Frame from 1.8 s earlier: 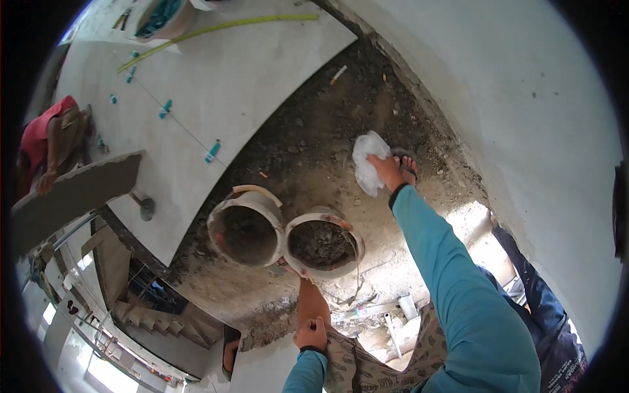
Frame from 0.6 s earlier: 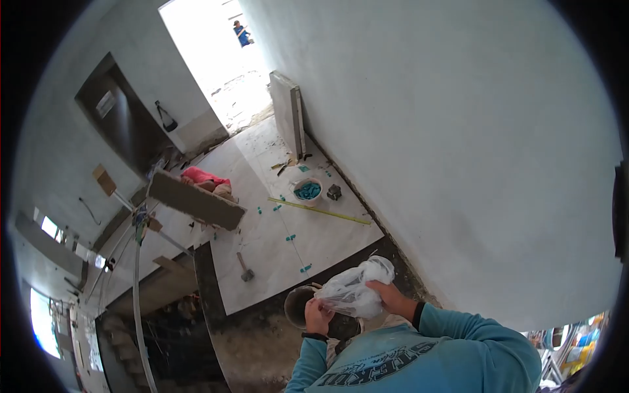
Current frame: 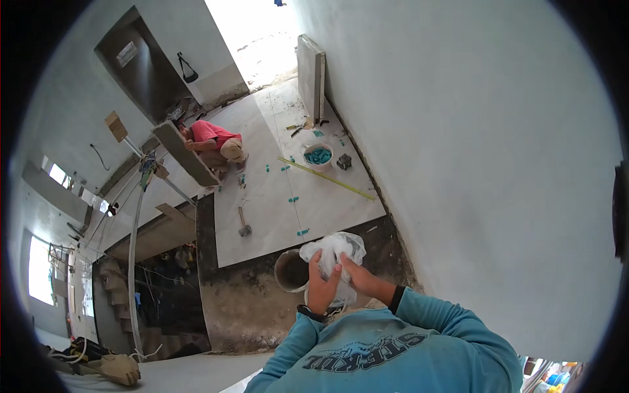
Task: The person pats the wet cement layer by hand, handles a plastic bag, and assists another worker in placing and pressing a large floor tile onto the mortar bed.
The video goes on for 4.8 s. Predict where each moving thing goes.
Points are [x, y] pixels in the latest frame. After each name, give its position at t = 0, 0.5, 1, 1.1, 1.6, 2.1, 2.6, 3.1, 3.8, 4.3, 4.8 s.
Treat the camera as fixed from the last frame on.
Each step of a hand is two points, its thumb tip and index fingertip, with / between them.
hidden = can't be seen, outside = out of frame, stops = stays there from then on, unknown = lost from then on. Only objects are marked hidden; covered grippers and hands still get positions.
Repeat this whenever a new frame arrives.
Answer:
white plastic bag: [334, 257] [355, 272] [377, 292] [369, 297] [367, 286] [371, 362] outside outside [524, 323] stops
left hand: [338, 267]/[324, 252] [357, 283]/[366, 272] [361, 307]/[373, 305] [354, 305]/[371, 307] [362, 317]/[383, 320] outside outside [352, 328]/[355, 321] [349, 359]/[346, 358] [447, 392]/[438, 392] [374, 363]/[373, 359]
right hand: [343, 257]/[327, 262] [392, 273]/[386, 269] [415, 352]/[426, 344] [389, 375]/[404, 364] [318, 380]/[323, 370] outside outside outside outside outside outside

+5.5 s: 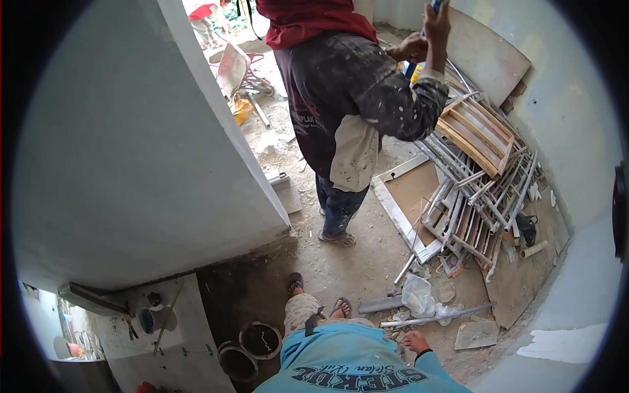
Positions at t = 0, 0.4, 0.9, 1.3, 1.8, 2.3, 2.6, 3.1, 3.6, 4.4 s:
left hand: [275, 328]/[272, 329] [268, 334]/[266, 334] [278, 367]/[277, 368] outside outside outside outside outside [342, 385]/[344, 382] [333, 341]/[335, 338]
right hand: [408, 332]/[407, 335] [401, 335]/[400, 337] [402, 335]/[402, 337] [399, 306]/[399, 307] [354, 287]/[355, 288] [347, 303]/[345, 301] [338, 299]/[335, 296] [307, 303]/[303, 300] [272, 274]/[272, 272] [219, 275]/[223, 272]

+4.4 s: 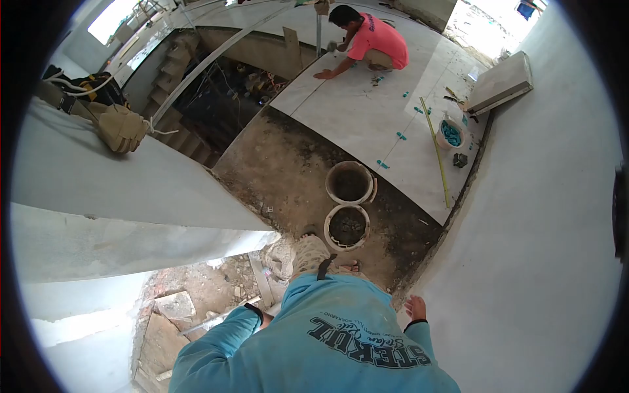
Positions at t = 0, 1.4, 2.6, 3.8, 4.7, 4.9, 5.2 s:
left hand: [282, 320]/[282, 319] [263, 275]/[265, 277] [231, 187]/[234, 191] [249, 192]/[254, 197] [258, 195]/[264, 200] [258, 191]/[262, 196] [253, 203]/[256, 209]
right hand: [412, 295]/[411, 297] [396, 272]/[395, 276] [346, 183]/[348, 190] [347, 150]/[350, 155] [353, 141]/[354, 145] [360, 143]/[362, 148] [350, 135]/[351, 141]

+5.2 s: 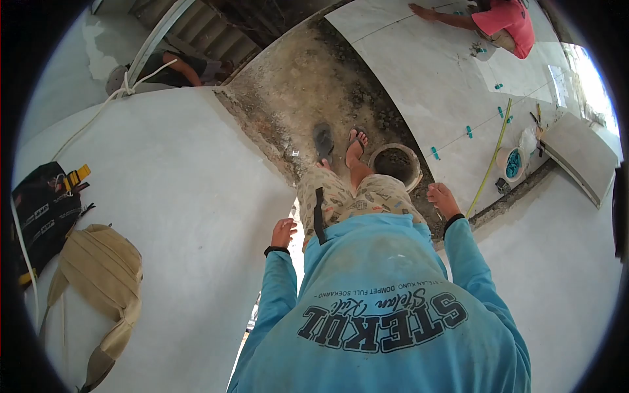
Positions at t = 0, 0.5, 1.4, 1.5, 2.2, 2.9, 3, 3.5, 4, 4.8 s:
black flip-flop: [323, 140] [323, 140] [382, 117] [380, 117] [384, 47] [405, 46] [407, 53] [349, 129] [339, 122] [339, 122]
left hand: [291, 220]/[292, 219] [286, 216]/[288, 214] [269, 248]/[270, 246] [270, 251]/[271, 250] [376, 125]/[361, 99] [406, 76]/[391, 61] [390, 72]/[380, 65] [295, 191]/[291, 189] [281, 200]/[282, 203] [292, 185]/[289, 183]
right hand: [432, 186]/[429, 189] [428, 187]/[427, 189] [383, 138]/[392, 140] [383, 134]/[387, 136] [415, 82]/[402, 76] [449, 129]/[434, 102] [448, 122]/[430, 100] [355, 141]/[357, 146] [425, 162]/[427, 167] [416, 200]/[414, 202]

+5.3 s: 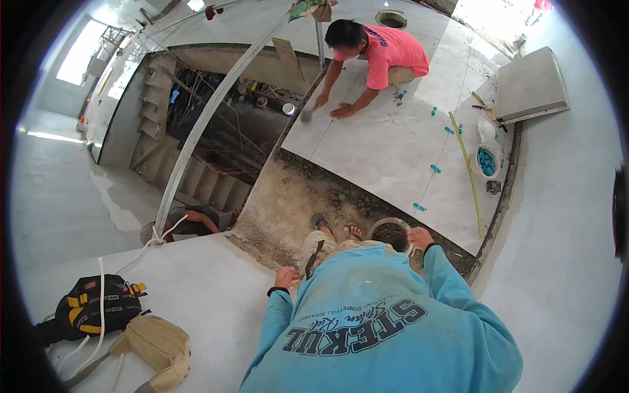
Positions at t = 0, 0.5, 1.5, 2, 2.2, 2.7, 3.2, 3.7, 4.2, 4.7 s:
left hand: [293, 269]/[295, 269] [285, 269]/[286, 271] [286, 269]/[286, 270] [295, 250]/[293, 260] [290, 208]/[293, 213] [294, 212]/[291, 210] [304, 219]/[304, 216] [300, 216]/[296, 217] stops
right hand: [407, 231]/[407, 234] [376, 228]/[376, 229] [316, 261]/[321, 267] [311, 267]/[319, 271] [291, 243]/[297, 245] [304, 217]/[303, 209] [313, 219]/[315, 211] [312, 221]/[311, 214] stops

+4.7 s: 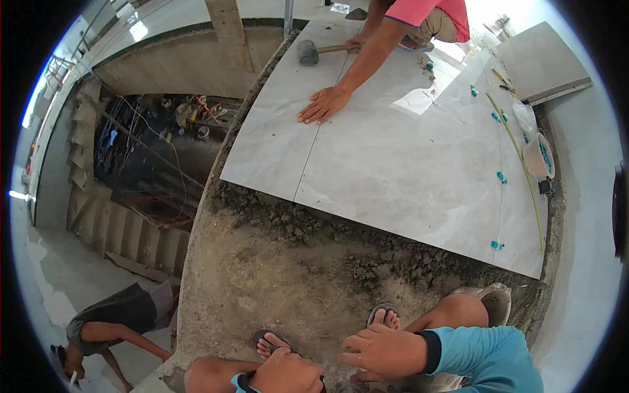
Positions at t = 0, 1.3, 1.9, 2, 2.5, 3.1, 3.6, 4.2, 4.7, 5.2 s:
left hand: [318, 380]/[304, 381] [315, 382]/[314, 372] [204, 183]/[208, 185] [196, 192]/[207, 196] [190, 187]/[216, 181] [221, 200]/[209, 193] [233, 194]/[222, 184] [230, 198]/[223, 189] [239, 197]/[231, 180] [208, 175]/[211, 170]
right hand: [357, 380]/[344, 360] [354, 382]/[342, 361] [352, 374]/[342, 352] [350, 361]/[343, 339] [332, 348]/[329, 327] [339, 350]/[336, 330] [344, 350]/[338, 329] [352, 350]/[346, 329] stops

